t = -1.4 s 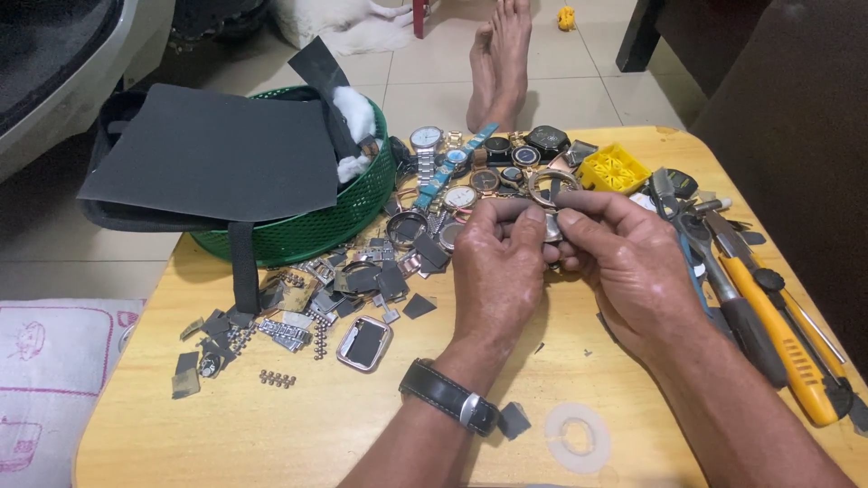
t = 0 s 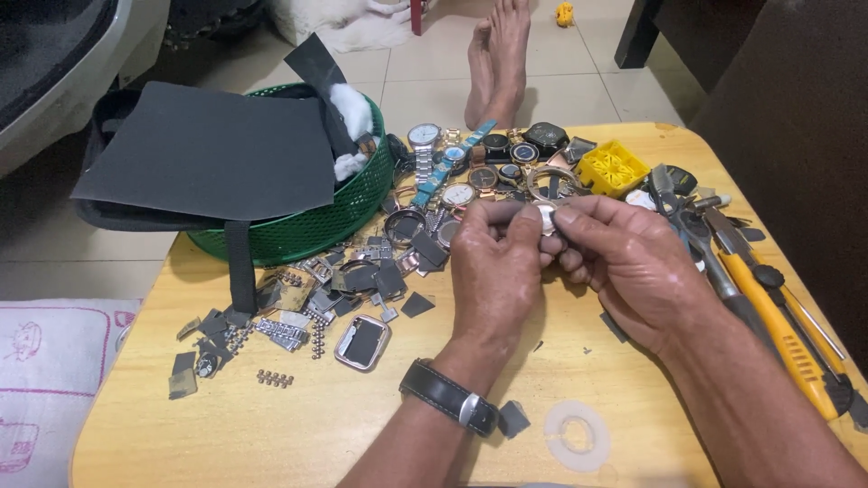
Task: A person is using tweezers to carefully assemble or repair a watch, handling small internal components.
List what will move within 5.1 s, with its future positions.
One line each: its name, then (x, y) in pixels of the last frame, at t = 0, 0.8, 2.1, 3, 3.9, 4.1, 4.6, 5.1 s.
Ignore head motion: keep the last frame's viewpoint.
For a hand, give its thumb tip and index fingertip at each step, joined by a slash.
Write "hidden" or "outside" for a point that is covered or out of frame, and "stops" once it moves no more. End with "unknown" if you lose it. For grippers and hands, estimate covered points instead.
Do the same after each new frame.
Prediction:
small round silver watch case: (545, 220) (554, 222) (558, 219) (555, 218) (554, 213) (565, 219) (569, 225) (549, 213)
left hand: (536, 217)/(535, 211) (550, 225)/(550, 203) (553, 221)/(548, 197) (546, 213)/(547, 204) (544, 209)/(543, 197) (560, 222)/(559, 203) (564, 226)/(567, 210) (540, 210)/(541, 195)
right hand: (568, 216)/(555, 213) (576, 204)/(566, 218) (578, 199)/(570, 211) (575, 199)/(562, 216) (582, 203)/(565, 207) (580, 195)/(569, 212) (582, 194)/(568, 216) (578, 207)/(558, 208)

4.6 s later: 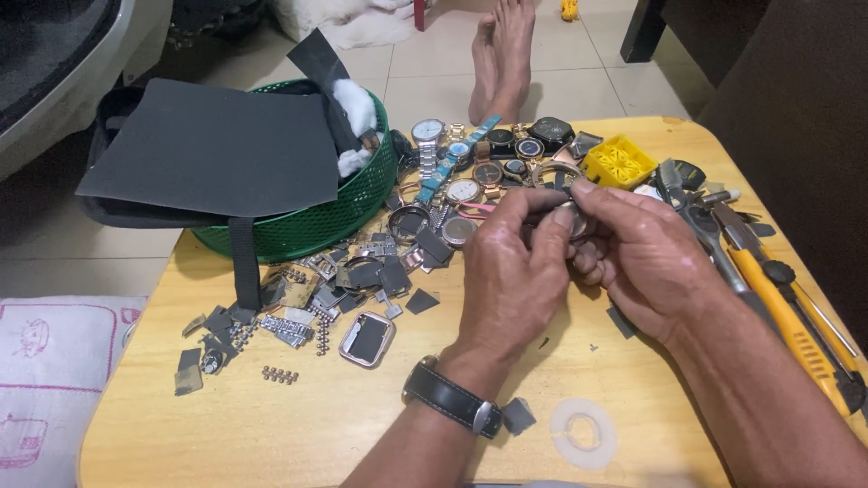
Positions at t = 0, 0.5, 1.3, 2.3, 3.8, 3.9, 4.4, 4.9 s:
small round silver watch case: (571, 220) (551, 208) (548, 206) (560, 217) (561, 214) (548, 208) (557, 213) (549, 207)
left hand: (566, 221)/(569, 205) (542, 205)/(543, 190) (541, 204)/(527, 182) (555, 211)/(556, 200) (557, 209)/(555, 195) (541, 201)/(542, 189) (552, 208)/(552, 192) (542, 203)/(544, 188)
right hand: (584, 189)/(571, 211) (580, 201)/(560, 203) (576, 203)/(560, 202) (579, 194)/(570, 208) (580, 191)/(565, 206) (573, 204)/(557, 209) stops

